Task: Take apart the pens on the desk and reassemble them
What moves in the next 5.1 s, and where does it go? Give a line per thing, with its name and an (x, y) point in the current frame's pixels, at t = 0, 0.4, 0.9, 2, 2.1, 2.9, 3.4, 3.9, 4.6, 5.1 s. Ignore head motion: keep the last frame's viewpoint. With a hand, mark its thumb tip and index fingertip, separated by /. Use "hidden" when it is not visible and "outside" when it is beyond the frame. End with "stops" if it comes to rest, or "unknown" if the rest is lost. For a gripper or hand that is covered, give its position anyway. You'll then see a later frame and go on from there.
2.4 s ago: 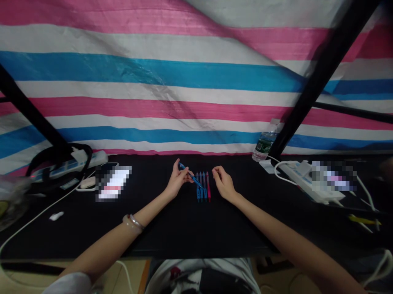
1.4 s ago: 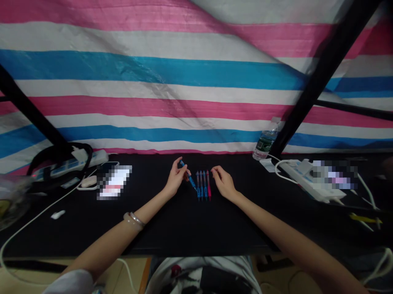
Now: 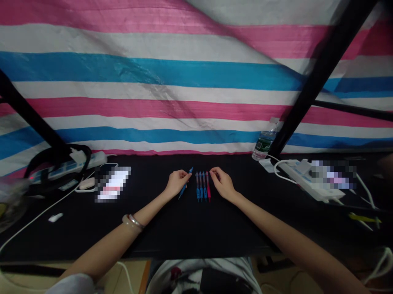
blue pen: (185, 184) (188, 187) (191, 189) (193, 188) (193, 188) (192, 178) (192, 178) (190, 177) (185, 174) (184, 173)
blue pen: (198, 186) (198, 186) (198, 186) (198, 186) (198, 186) (198, 186) (198, 186) (193, 174) (189, 172) hidden
blue pen: (201, 186) (201, 186) (201, 186) (201, 186) (201, 186) (201, 186) (201, 186) (197, 174) (193, 171) (191, 172)
blue pen: (204, 186) (204, 186) (204, 186) (204, 186) (204, 186) (204, 186) (204, 186) (199, 173) (196, 172) (194, 173)
red pen: (208, 186) (208, 186) (208, 186) (208, 186) (208, 186) (208, 186) (208, 186) (207, 183) (207, 178) (210, 162)
left hand: (192, 174)/(189, 178) (192, 178)/(188, 184) (196, 178)/(190, 187) (195, 180)/(190, 188) (195, 180)/(190, 188) (210, 207)/(214, 186) (208, 202)/(211, 184) (204, 192)/(206, 181) (195, 189)/(196, 189) (197, 184)/(200, 179)
right hand: (212, 173)/(210, 174) (212, 174)/(209, 174) (210, 175)/(206, 174) (209, 177)/(205, 174) (209, 177)/(205, 174) (210, 175)/(206, 173) (209, 175)/(207, 171) (205, 178)/(208, 181) (207, 182)/(209, 184) (217, 168)/(213, 168)

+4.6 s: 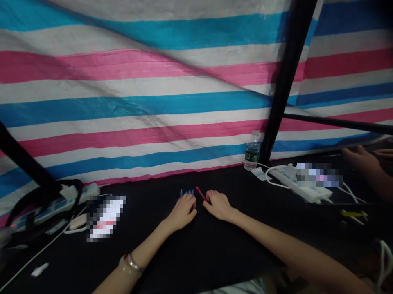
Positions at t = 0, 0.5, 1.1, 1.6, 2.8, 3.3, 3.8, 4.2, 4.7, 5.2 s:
blue pen: (182, 196) (180, 210) stops
blue pen: (186, 193) hidden hidden (184, 211) stops
blue pen: (190, 192) (188, 208) stops
blue pen: (193, 193) (191, 207) stops
red pen: (203, 197) (204, 181) (202, 200) (203, 203) (199, 198) (197, 197) (200, 198) (200, 198) (199, 196) (198, 194)
left hand: (195, 210)/(196, 210) (195, 204)/(198, 198) (199, 203)/(199, 202) (201, 207)/(196, 210) (198, 200)/(192, 208) (196, 199)/(191, 200) (197, 204)/(200, 203) (198, 203)/(199, 198) (197, 200)/(196, 200) (192, 198)/(191, 202)
right hand: (205, 200)/(208, 202) (213, 185)/(209, 186) (206, 192)/(211, 205) (205, 195)/(211, 207) (204, 199)/(201, 200) (204, 198)/(198, 198) (206, 200)/(202, 201) (208, 198)/(204, 201) (209, 197)/(205, 199) (212, 194)/(206, 194)

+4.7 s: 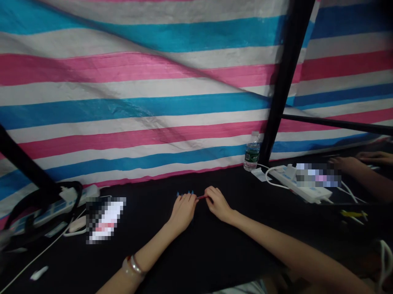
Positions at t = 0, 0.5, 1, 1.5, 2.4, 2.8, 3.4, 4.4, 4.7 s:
red pen: (200, 198) (199, 195) (202, 190) (213, 183) (207, 190) (205, 191) (200, 194) (195, 196) (191, 195)
left hand: (197, 201)/(197, 202) (193, 200)/(191, 203) (193, 197)/(194, 197) (183, 188)/(188, 191) (185, 189)/(190, 193) (186, 192)/(190, 194) (189, 194)/(191, 193) (192, 200)/(192, 196) (190, 198)/(191, 195)
right hand: (210, 198)/(205, 200) (213, 195)/(206, 195) (214, 193)/(208, 191) (211, 187)/(209, 183) (207, 188)/(207, 190) (206, 195)/(203, 190) (205, 196)/(200, 194) (202, 198)/(199, 196) (203, 192)/(203, 200)

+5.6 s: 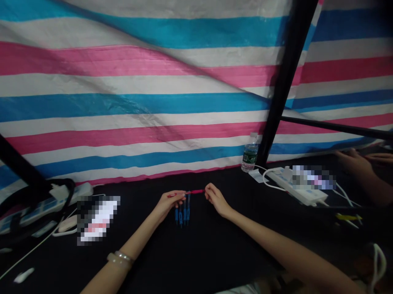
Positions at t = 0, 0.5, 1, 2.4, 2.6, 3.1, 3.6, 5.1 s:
red pen: (189, 193) (190, 197) (190, 197) (186, 194) (184, 195) (180, 196) (181, 198) (185, 200)
left hand: (186, 195)/(186, 192) (188, 199)/(189, 195) (189, 200)/(190, 196) (181, 189)/(183, 192) (180, 189)/(182, 193) (178, 189)/(171, 183) (180, 190)/(174, 184) (186, 192)/(178, 181)
right hand: (206, 189)/(208, 195) (206, 187)/(212, 202) (204, 192)/(210, 203) (207, 190)/(209, 204) (207, 190)/(209, 204) (207, 190)/(208, 204) (206, 191)/(208, 204) (204, 193)/(207, 207)

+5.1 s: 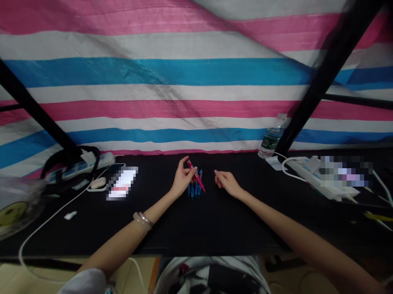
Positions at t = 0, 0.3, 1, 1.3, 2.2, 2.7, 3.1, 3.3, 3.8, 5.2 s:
blue pen: (200, 185) (200, 185) (200, 185) (200, 185) (200, 179) (201, 169) (204, 172) (205, 169) (215, 168) (210, 171)
red pen: (196, 176) (205, 184) (211, 184) stops
left hand: (197, 168)/(190, 157) (207, 176)/(200, 161) (205, 184)/(199, 181) (201, 184)/(201, 179) (199, 175)/(202, 172) (199, 171)/(192, 157) (202, 175)/(204, 170) (201, 176)/(204, 173) (202, 176)/(204, 176) (202, 175)/(201, 178)
right hand: (215, 171)/(217, 184) (206, 185)/(213, 193) (210, 184)/(215, 192) (210, 183)/(215, 192) (209, 180)/(215, 190) (209, 179)/(215, 190) (209, 180)/(215, 190) (209, 179)/(215, 188) (222, 169)/(221, 159) (217, 174)/(211, 166)

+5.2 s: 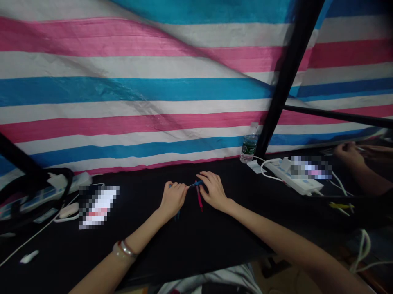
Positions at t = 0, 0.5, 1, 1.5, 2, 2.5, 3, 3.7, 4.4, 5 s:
blue pen: (192, 185) (190, 186) (190, 186) (191, 188) (191, 189) (192, 189) (190, 188) (207, 174) (206, 172) (203, 176)
left hand: (188, 188)/(187, 192) (187, 188)/(185, 193) (187, 187)/(184, 193) (190, 191)/(187, 192) (189, 190)/(186, 195) (191, 191)/(189, 195) (185, 186)/(183, 196) (170, 175)/(172, 184) (170, 175)/(173, 180) (178, 181)/(178, 179)
right hand: (203, 186)/(196, 178) (201, 187)/(194, 184) (199, 188)/(192, 184) (202, 188)/(196, 189) (202, 187)/(197, 190) (203, 187)/(198, 189) (206, 184)/(195, 184) (206, 177)/(208, 169) (208, 175)/(208, 173) (209, 176)/(207, 176)

